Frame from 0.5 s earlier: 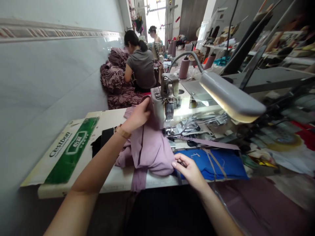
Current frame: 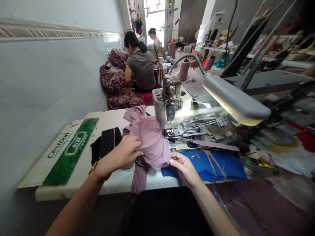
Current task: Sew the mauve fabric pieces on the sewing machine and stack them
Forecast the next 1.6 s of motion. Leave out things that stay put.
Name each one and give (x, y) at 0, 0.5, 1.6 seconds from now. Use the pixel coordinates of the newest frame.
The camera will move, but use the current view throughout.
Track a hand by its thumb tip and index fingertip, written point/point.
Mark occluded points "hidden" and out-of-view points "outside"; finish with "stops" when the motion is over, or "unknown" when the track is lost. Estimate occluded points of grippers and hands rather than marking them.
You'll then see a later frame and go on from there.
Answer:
left hand: (147, 153)/(142, 152) (148, 107)/(138, 115) (164, 160)/(170, 156)
right hand: (169, 161)/(167, 158) (153, 175)/(149, 172) (173, 155)/(169, 154)

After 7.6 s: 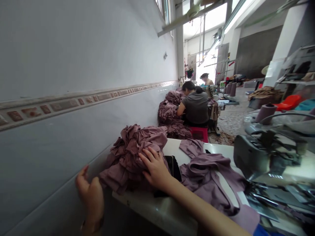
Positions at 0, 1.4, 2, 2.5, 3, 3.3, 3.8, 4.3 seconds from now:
tied bundle of mauve fabric: (125, 169) (127, 167) (127, 170) (129, 172) (126, 176) (127, 178) (127, 178) (131, 177)
loose stack of mauve fabric pieces: (140, 144) (140, 138) (142, 145) (142, 145) (140, 147) (140, 148) (140, 147) (154, 141)
left hand: (104, 166)/(102, 154) (157, 144)/(154, 140) (156, 189)/(159, 195) (114, 181)/(113, 185) (132, 202)/(132, 195) (127, 181)/(124, 169) (130, 162)/(130, 157) (133, 156)/(135, 151)
right hand: (145, 172)/(138, 153) (149, 137)/(146, 135) (148, 142)/(146, 138) (149, 143)/(147, 138) (149, 142)/(149, 137) (141, 169)/(146, 148) (145, 165)/(144, 150) (166, 140)/(165, 139)

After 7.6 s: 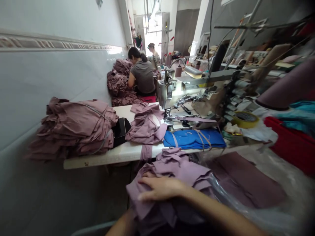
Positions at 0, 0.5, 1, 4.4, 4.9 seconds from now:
loose stack of mauve fabric pieces: (170, 187) (162, 190) (162, 183) (181, 179) (179, 178)
right hand: (144, 197)/(142, 182) (195, 196)/(188, 171) (196, 198)/(185, 178) unknown

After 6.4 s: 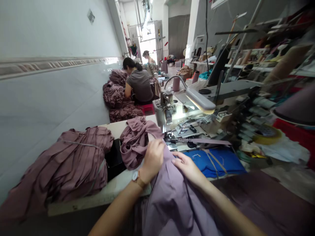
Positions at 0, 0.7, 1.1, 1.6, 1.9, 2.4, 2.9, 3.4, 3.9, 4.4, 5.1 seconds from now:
mauve fabric piece: (172, 190) (171, 179) (169, 175) (172, 175) (170, 178) (169, 170) (165, 163) (161, 156) (165, 162) (163, 159) (149, 131)
left hand: (161, 146)/(167, 144) (164, 150)/(171, 144) (163, 140)/(167, 138) unknown
right hand: (172, 159)/(168, 155) (185, 181)/(186, 185) (187, 177)/(188, 183) (195, 178)/(190, 182) unknown

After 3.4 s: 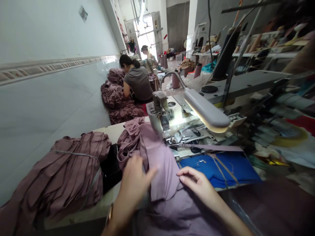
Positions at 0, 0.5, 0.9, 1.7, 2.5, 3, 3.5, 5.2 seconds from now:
mauve fabric piece: (160, 167) (164, 175) (162, 172) (146, 138) (141, 180) (166, 188) (164, 185) (170, 186)
left hand: (156, 163)/(149, 156) (152, 174)/(149, 184) (146, 149)/(148, 151) (140, 113)/(142, 113) (119, 176)/(121, 165) (162, 160)/(172, 154) (157, 152)/(165, 146) (156, 167)/(156, 164)
right hand: (179, 176)/(178, 176) (200, 206)/(197, 207) (193, 189)/(189, 191) (177, 161)/(170, 155) (154, 186)/(148, 182) (191, 187)/(189, 187) (181, 181)/(182, 184) (205, 227)/(197, 222)

